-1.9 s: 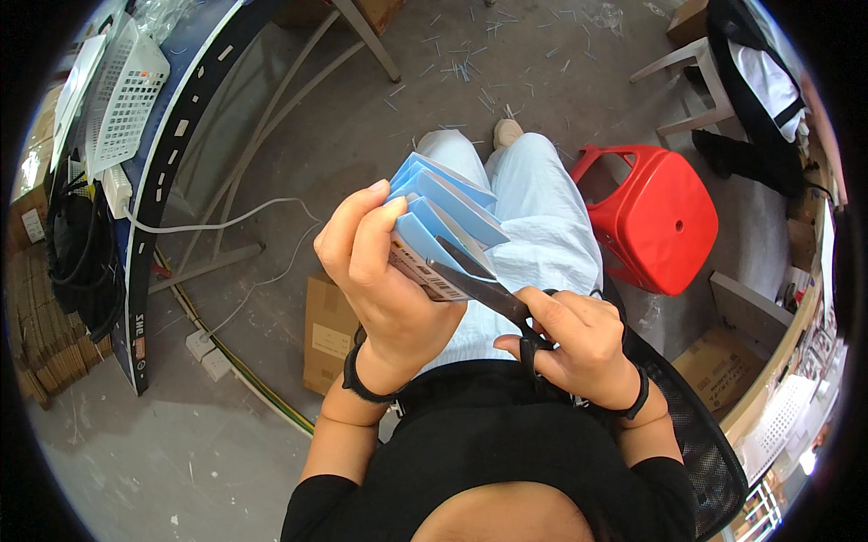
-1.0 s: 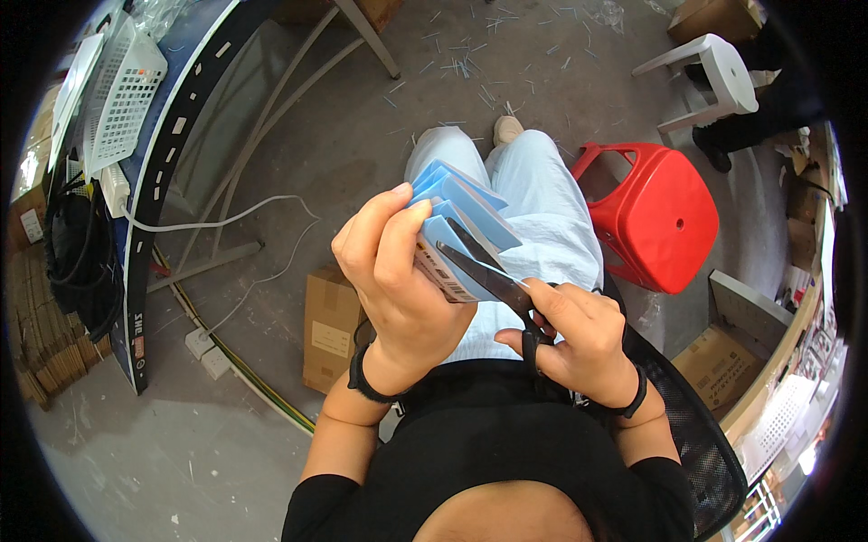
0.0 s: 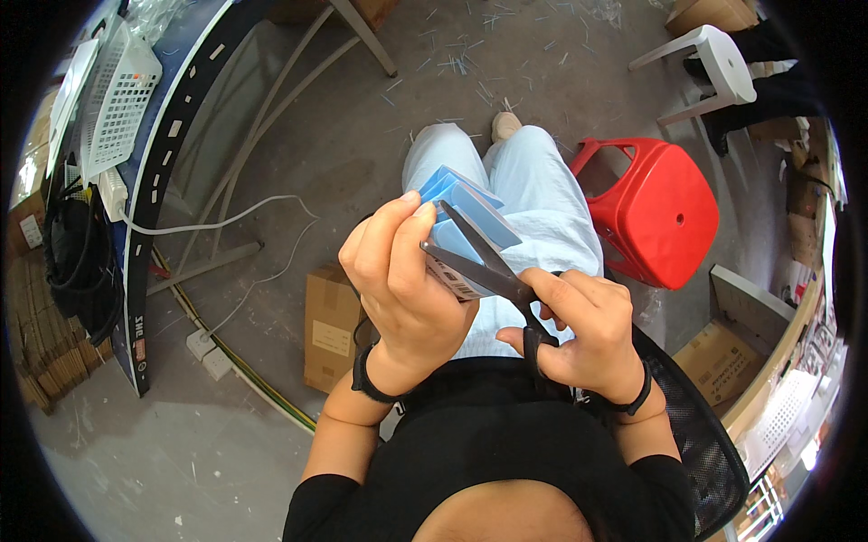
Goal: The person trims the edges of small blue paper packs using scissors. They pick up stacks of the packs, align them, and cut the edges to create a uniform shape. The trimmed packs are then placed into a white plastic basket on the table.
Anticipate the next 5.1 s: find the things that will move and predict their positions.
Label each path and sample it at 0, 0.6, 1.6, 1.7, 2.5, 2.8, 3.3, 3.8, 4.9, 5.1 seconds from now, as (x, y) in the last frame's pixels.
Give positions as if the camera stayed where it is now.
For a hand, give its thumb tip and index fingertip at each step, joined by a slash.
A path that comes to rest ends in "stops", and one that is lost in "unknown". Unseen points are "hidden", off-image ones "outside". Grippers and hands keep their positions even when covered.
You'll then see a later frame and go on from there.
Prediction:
black scissors: (513, 289) (510, 284) (500, 175) (488, 166) (185, 7) (195, 10) stops
stack of blue paper packs: (464, 228) (464, 227) (352, 212) (336, 216) (217, 310) (260, 278) (363, 169) hidden hidden hidden
left hand: (469, 233)/(424, 202) (467, 230)/(424, 199) (384, 261)/(331, 163) (360, 261)/(328, 164) (224, 351)/(202, 249) (258, 331)/(265, 229) (356, 230)/(409, 137) unknown
right hand: (507, 335)/(526, 279) (501, 332)/(519, 272) (515, 232)/(540, 204) (513, 223)/(531, 197) (216, 22)/(210, 18) (191, 248)/(195, 228) (434, 207)/(436, 171) unknown

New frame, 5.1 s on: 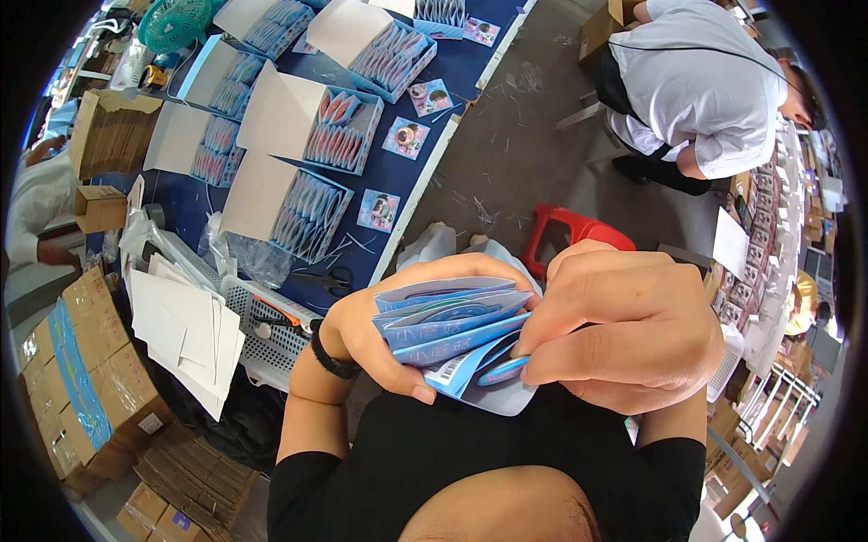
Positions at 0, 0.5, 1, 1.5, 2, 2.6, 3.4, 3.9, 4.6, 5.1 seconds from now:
stack of blue paper packs: (450, 322) (414, 278) (404, 274) (390, 261) (433, 154) outside outside outside (341, 36) (323, 65)
single blue paper pack: (488, 375) (440, 303) (420, 285) (406, 268) (463, 135) outside outside outside outside (297, 17)
left hand: (422, 418)/(525, 288) (393, 350)/(474, 244) (383, 328)/(453, 246) (372, 314)/(438, 235) (429, 189)/(474, 139) outside outside outside (364, 23)/(340, 30) (349, 53)/(323, 54)
right hand: (541, 370)/(537, 368) (479, 282)/(459, 276) (447, 261)/(429, 248) (423, 238)/(417, 230) (473, 100)/(474, 84) outside outside outside outside (301, 3)/(295, 9)

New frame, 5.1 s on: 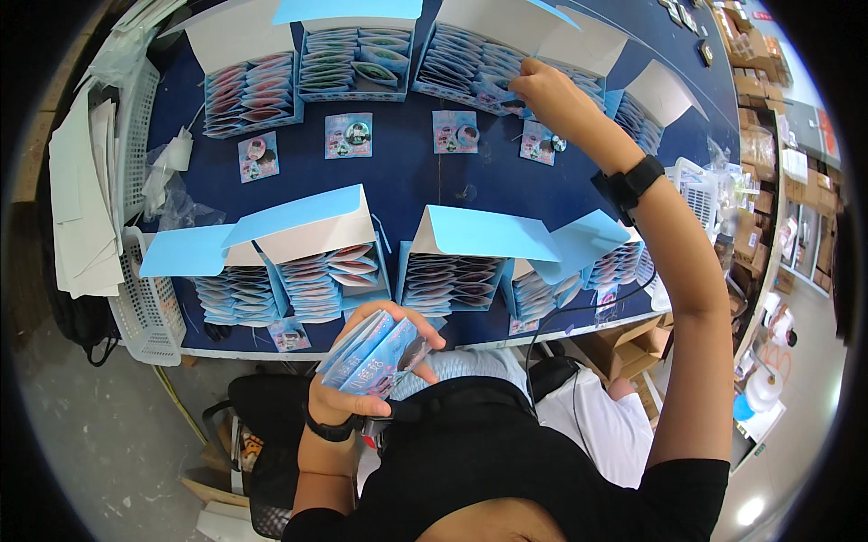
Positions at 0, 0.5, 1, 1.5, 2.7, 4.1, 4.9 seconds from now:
black scissors: (217, 328) (217, 328) (217, 328) (217, 328) (235, 325) (233, 505) (249, 505)
stack of blue paper packs: (373, 355) (375, 349) (383, 364) (411, 413) (180, 445) (176, 486) (189, 486)
left hand: (388, 420)/(398, 315) (363, 406)/(404, 300) (394, 442)/(420, 311) (427, 481)/(453, 344) (217, 464)/(153, 421) (203, 486)/(152, 480) (218, 484)/(163, 482)
right hand: (524, 93)/(514, 85) (521, 95)/(496, 87) (525, 92)/(518, 77) (501, 412)/(486, 409) (247, 351)/(240, 343) (244, 515)/(248, 503) (253, 509)/(261, 505)

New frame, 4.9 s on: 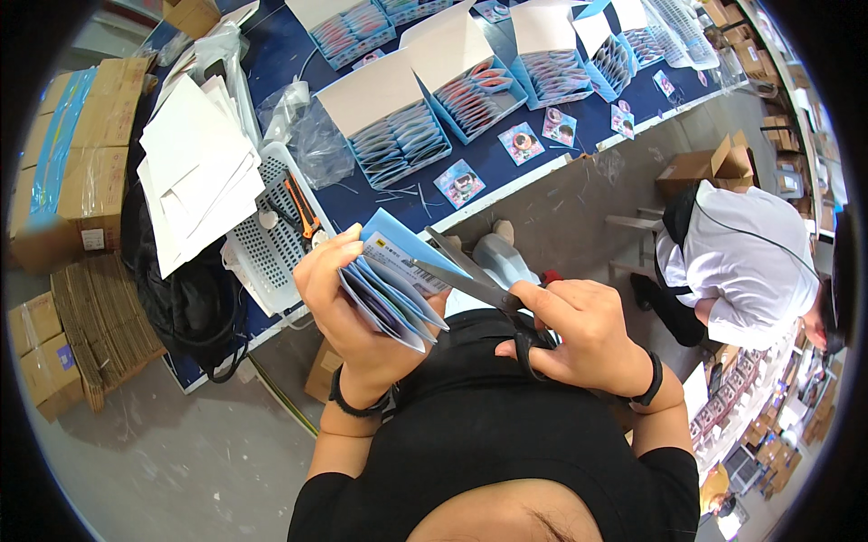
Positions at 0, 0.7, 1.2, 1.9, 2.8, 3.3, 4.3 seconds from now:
black scissors: (503, 298) (578, 310) (584, 308) (619, 330) (627, 340) (620, 350) (633, 362)
stack of blue paper packs: (397, 280) (538, 263) (599, 282) (653, 294) (628, 335) (631, 339) (633, 313)
left hand: (445, 284)/(351, 244) (551, 284)/(544, 211) (594, 305)/(617, 235) (633, 315)/(683, 267) (611, 330)/(665, 309) (617, 337)/(664, 309) (620, 347)/(663, 273)
right hand: (504, 347)/(520, 294) (563, 351)/(586, 314) (576, 345)/(605, 313) (608, 350)/(635, 332) (599, 359)/(634, 337) (604, 371)/(638, 346) (626, 364)/(653, 352)

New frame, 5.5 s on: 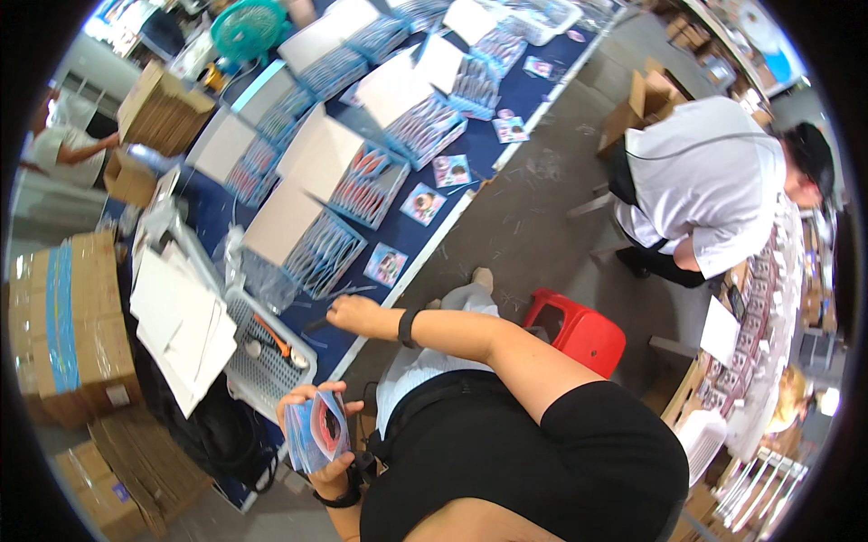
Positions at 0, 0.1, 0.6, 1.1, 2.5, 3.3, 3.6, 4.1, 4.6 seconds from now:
stack of blue paper packs: (315, 431) (318, 414) (441, 309) (453, 311) (455, 333) (445, 344) (438, 340) (428, 340) (430, 338)
single blue paper pack: hidden hidden (473, 326) (491, 334) (486, 361) (477, 375) (469, 372) (461, 370) (467, 364)
left hand: (356, 457)/(294, 392) (355, 443)/(302, 372) (455, 367)/(461, 275) (463, 369)/(481, 278) (447, 389)/(494, 309) (429, 398)/(483, 322) (425, 392)/(480, 320) (421, 388)/(474, 315) (421, 384)/(482, 321)
right hand: (343, 321)/(339, 318) (348, 326)/(343, 321) (505, 352)/(495, 345) (547, 362)/(539, 352) (542, 376)/(522, 380) (525, 380)/(515, 382) (513, 369)/(513, 377) (505, 368)/(498, 366) (505, 353)/(492, 340)

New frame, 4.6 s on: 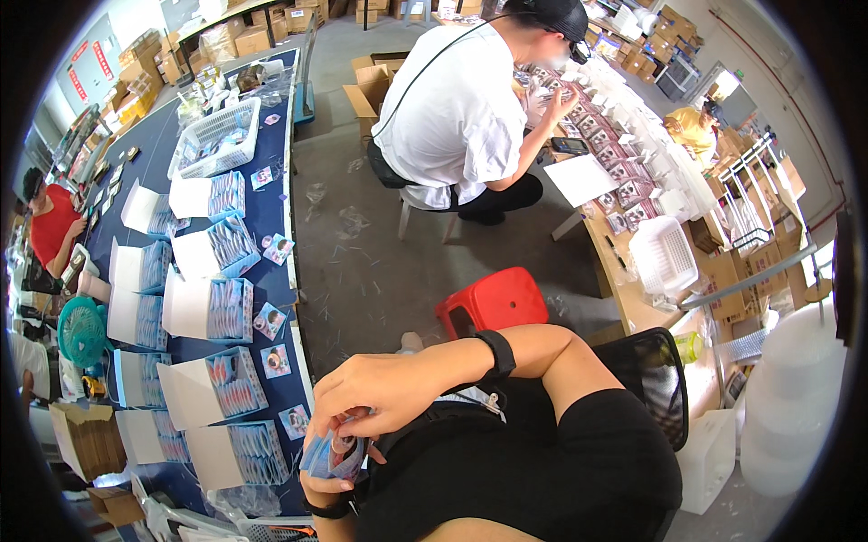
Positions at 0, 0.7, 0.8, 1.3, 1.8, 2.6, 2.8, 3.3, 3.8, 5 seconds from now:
stack of blue paper packs: (325, 455) (320, 467) (319, 468) (305, 451) (320, 445) (312, 443) (306, 446) (287, 465) (310, 526) (315, 472)
single blue paper pack: (350, 454) (341, 463) (339, 464) (325, 445) (339, 438) (326, 437) (319, 443) (291, 423) (228, 369) hidden
left hand: (349, 486)/(348, 413) (345, 493)/(330, 421) (344, 494)/(328, 425) (335, 486)/(315, 406) (349, 476)/(327, 402) (332, 473)/(321, 399) (325, 474)/(310, 401) (307, 482)/(276, 429) (321, 536)/(289, 503) (355, 491)/(307, 436)
right hand: (348, 433)/(329, 435) (333, 445)/(319, 445) (332, 447)/(318, 447) (319, 432)/(307, 427) (330, 419)/(323, 413) (321, 414)/(312, 414) (322, 427)/(313, 425) (279, 396)/(278, 394) (232, 362)/(231, 361) (348, 450)/(345, 448)

